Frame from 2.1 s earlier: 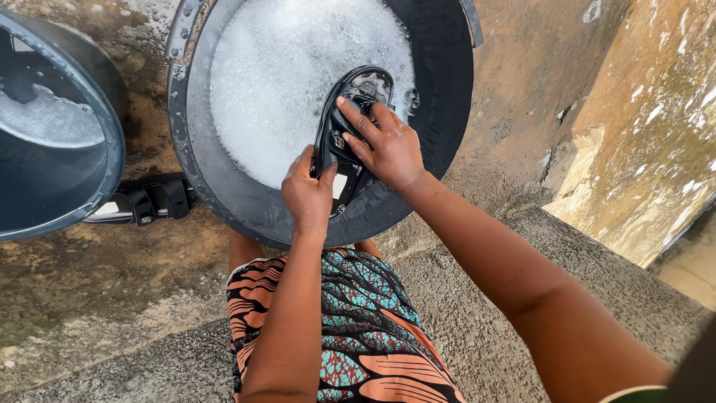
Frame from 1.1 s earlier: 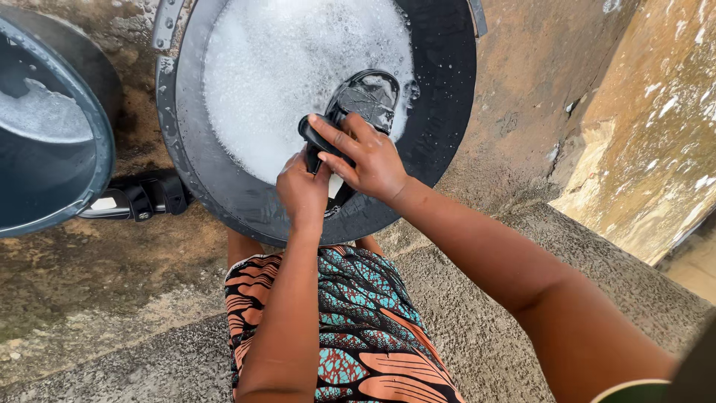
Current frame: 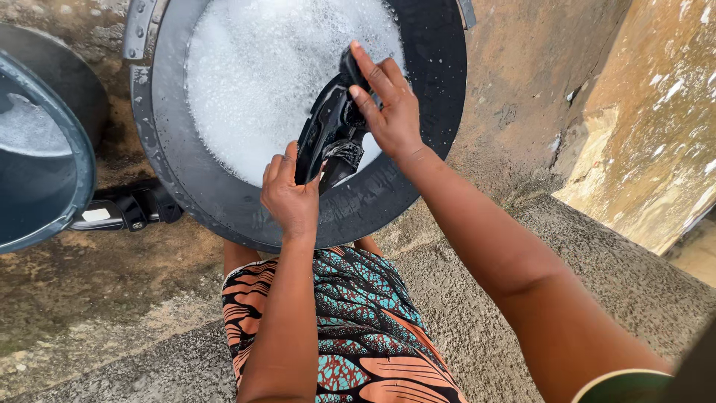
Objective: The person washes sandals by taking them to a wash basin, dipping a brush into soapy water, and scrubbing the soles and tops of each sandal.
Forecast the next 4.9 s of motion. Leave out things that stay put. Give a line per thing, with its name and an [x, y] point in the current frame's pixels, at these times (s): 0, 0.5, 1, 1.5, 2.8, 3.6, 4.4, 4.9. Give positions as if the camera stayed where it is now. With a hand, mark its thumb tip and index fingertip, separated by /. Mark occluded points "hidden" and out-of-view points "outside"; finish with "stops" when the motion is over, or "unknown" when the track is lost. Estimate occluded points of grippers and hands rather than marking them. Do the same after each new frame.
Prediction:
black two-strap sandal: [332, 134] [329, 135] [254, 140] [277, 135] [55, 147] [42, 123] stops
black two-strap sandal: [126, 208] [126, 208] [126, 208] [126, 208] [126, 208] [126, 208] [206, 247] [292, 153]
dark scrubbing brush: [356, 69] [376, 79] [383, 71] [388, 64] hidden hidden hidden hidden
left hand: [319, 164]/[293, 143] [313, 172]/[291, 149] [261, 172]/[239, 161] [283, 169]/[252, 156] [108, 201]/[113, 164] [147, 208]/[118, 213] [217, 284]/[204, 308] [316, 189]/[295, 168]
right hand: [351, 103]/[351, 63] [369, 81]/[366, 68] [371, 83]/[372, 80] [378, 56]/[373, 54] [126, 183]/[79, 110] [120, 186]/[98, 175] [282, 249]/[251, 217] [340, 209]/[319, 148]

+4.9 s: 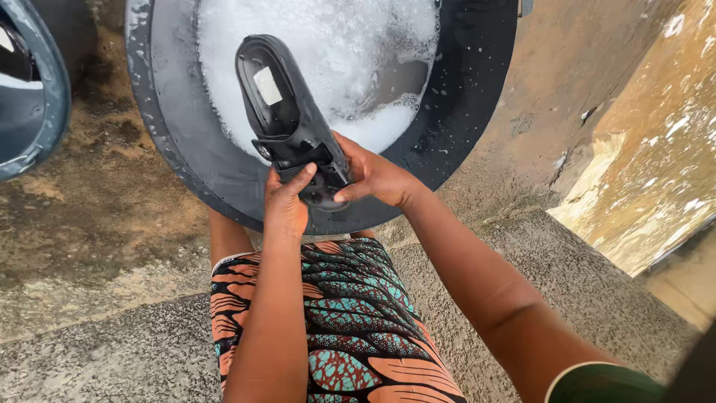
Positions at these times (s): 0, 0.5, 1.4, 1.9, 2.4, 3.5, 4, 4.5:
black two-strap sandal: [291, 123] [260, 112] [221, 97] [234, 95] [248, 94] [281, 73] [295, 88] [306, 95]
dark scrubbing brush: hidden hidden hidden hidden hidden [294, 123] [320, 54] [304, 85]
left hand: [316, 167]/[294, 139] [275, 146]/[252, 129] [232, 151]/[230, 134] [237, 146]/[235, 133] [261, 146]/[247, 130] [286, 147]/[301, 139] [293, 143]/[300, 136] [283, 138]/[290, 129]
right hand: [341, 192]/[325, 121] [308, 45]/[313, 44] [239, 115]/[235, 102] [351, 134]/[342, 127] [368, 30]/[364, 36] [301, 143]/[297, 98] [323, 90]/[328, 41] [318, 108]/[315, 59]

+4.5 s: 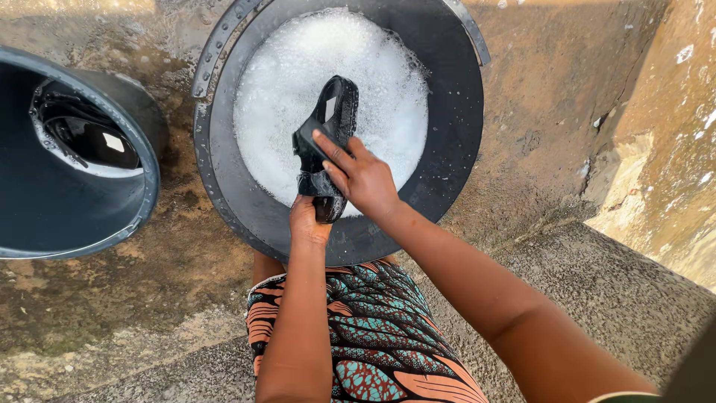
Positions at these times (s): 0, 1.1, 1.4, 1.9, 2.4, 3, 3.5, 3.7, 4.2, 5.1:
black two-strap sandal: [327, 148] [323, 144] [321, 160] [319, 161] [361, 142] [354, 150] [352, 152] [361, 148] [353, 170] [296, 158]
dark scrubbing brush: [315, 146] [364, 186] [401, 127] [341, 168] [386, 90] [367, 108] [334, 178] [378, 85] [336, 147] [350, 161]
left hand: [310, 185]/[315, 177] [314, 184]/[316, 160] [318, 191]/[302, 167] [320, 202]/[314, 168] [355, 215]/[344, 147] [348, 211]/[339, 157] [353, 205]/[345, 163] [351, 211]/[342, 158] [355, 208]/[343, 164] [279, 178]/[296, 165]
right hand: [328, 160]/[320, 127] [353, 203]/[344, 164] [384, 149]/[402, 123] [358, 176]/[335, 152] [380, 52]/[394, 69] [370, 81]/[379, 86] [352, 115]/[355, 118] [387, 65]/[390, 76] [354, 111]/[359, 113] [358, 169]/[344, 169]

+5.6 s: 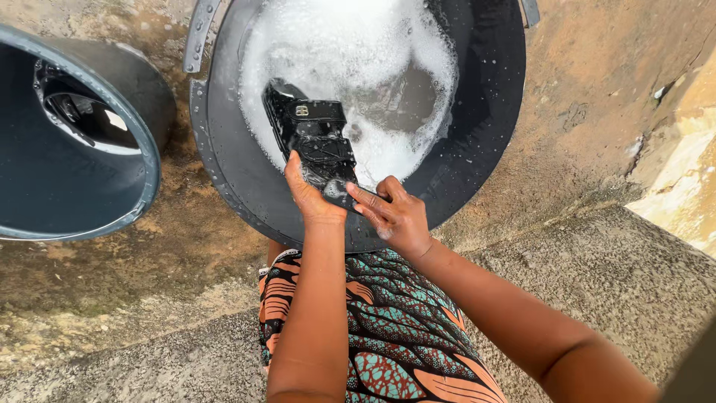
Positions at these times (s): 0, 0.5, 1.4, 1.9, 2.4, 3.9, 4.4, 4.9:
black two-strap sandal: [311, 137] [335, 128] [312, 124] [311, 125] [365, 140] [315, 145] [327, 133] [294, 113]
dark scrubbing brush: [345, 197] [343, 177] [368, 184] [344, 188] [415, 94] hidden hidden hidden
left hand: [300, 157]/[319, 146] [304, 159]/[327, 144] [299, 167]/[316, 146] [291, 168]/[314, 148] [306, 168]/[336, 153] [291, 184]/[306, 168] [307, 170]/[312, 155] [311, 166]/[296, 139]
right hand: [344, 201]/[339, 176] [352, 189]/[349, 162] [372, 176]/[372, 173] [366, 175]/[374, 181] [434, 71]/[451, 73] [408, 82]/[393, 95] [416, 71]/[412, 63] [336, 214]/[316, 205]

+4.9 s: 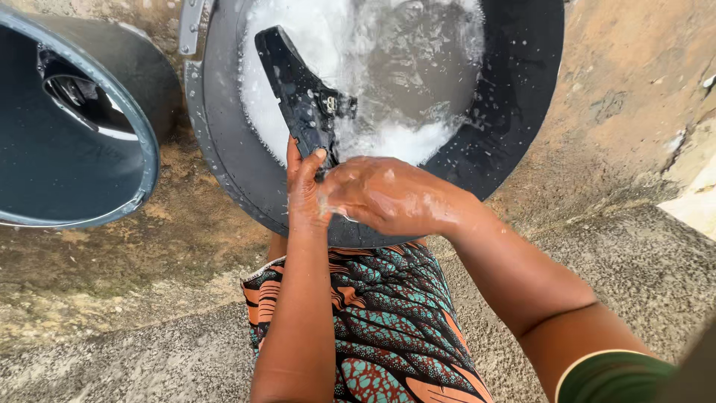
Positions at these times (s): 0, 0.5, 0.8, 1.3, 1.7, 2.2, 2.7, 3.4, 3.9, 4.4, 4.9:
black two-strap sandal: [302, 101] [366, 118] [363, 120] [287, 124] [312, 122] [354, 136] [357, 135] [367, 128] [384, 149] [373, 154] [367, 144]
dark scrubbing brush: hidden hidden hidden hidden hidden [393, 101] [418, 86] [411, 73] [403, 98] [377, 112] [401, 100]
left hand: [320, 158]/[305, 129] [365, 166]/[342, 122] [322, 169]/[327, 124] [304, 158]/[289, 147] [306, 155]/[289, 142] [329, 167]/[314, 137] [333, 177]/[322, 137] [338, 178]/[330, 135] [347, 189]/[349, 145] [345, 186]/[346, 148] [344, 171]/[333, 145]
right hand: [343, 212]/[322, 201] [322, 35]/[329, 33] [367, 11]/[360, 14] [362, 90]/[368, 75] [364, 170]/[364, 158] [392, 122]/[409, 91] [433, 86]/[451, 66] [412, 72]/[418, 40] [408, 69]/[418, 75] [393, 81]/[400, 86] [399, 83]/[386, 91]

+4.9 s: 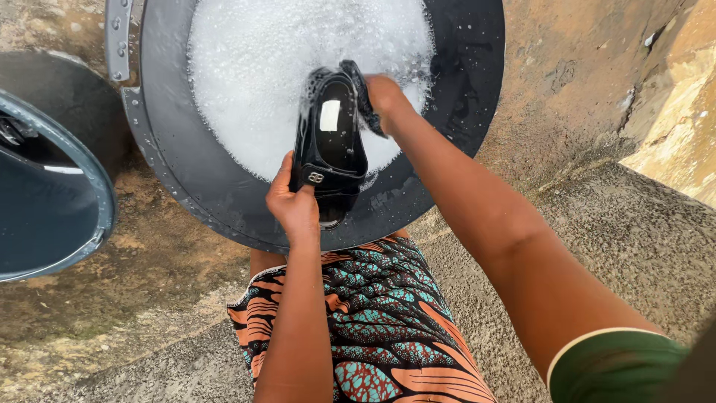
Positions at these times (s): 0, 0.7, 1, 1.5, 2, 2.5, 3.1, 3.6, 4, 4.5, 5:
black two-strap sandal: [332, 146] [301, 148] [342, 167] [303, 158] [277, 145] [277, 130] [315, 113] [275, 110] [215, 151] [242, 145] [259, 152]
dark scrubbing brush: [361, 95] [323, 171] [341, 62] [354, 146] hidden hidden hidden hidden hidden hidden [335, 189]
left hand: [313, 175]/[298, 150] [299, 161]/[308, 158] [327, 173]/[331, 172] [296, 168]/[291, 167] [285, 177]/[260, 163] [284, 173]/[256, 148] [301, 160]/[281, 132] [285, 190]/[259, 132] [269, 171]/[224, 157] [254, 166]/[259, 153] [241, 171]/[277, 145]
right hand: [357, 78]/[346, 88] [338, 146]/[343, 146] [348, 65]/[354, 70] [342, 87]/[356, 97] [358, 98]/[343, 117] [373, 49]/[367, 56] [298, 143]/[309, 135] [316, 106]/[306, 112] [299, 89]/[317, 72] [359, 105]/[376, 76] [338, 209]/[325, 178]

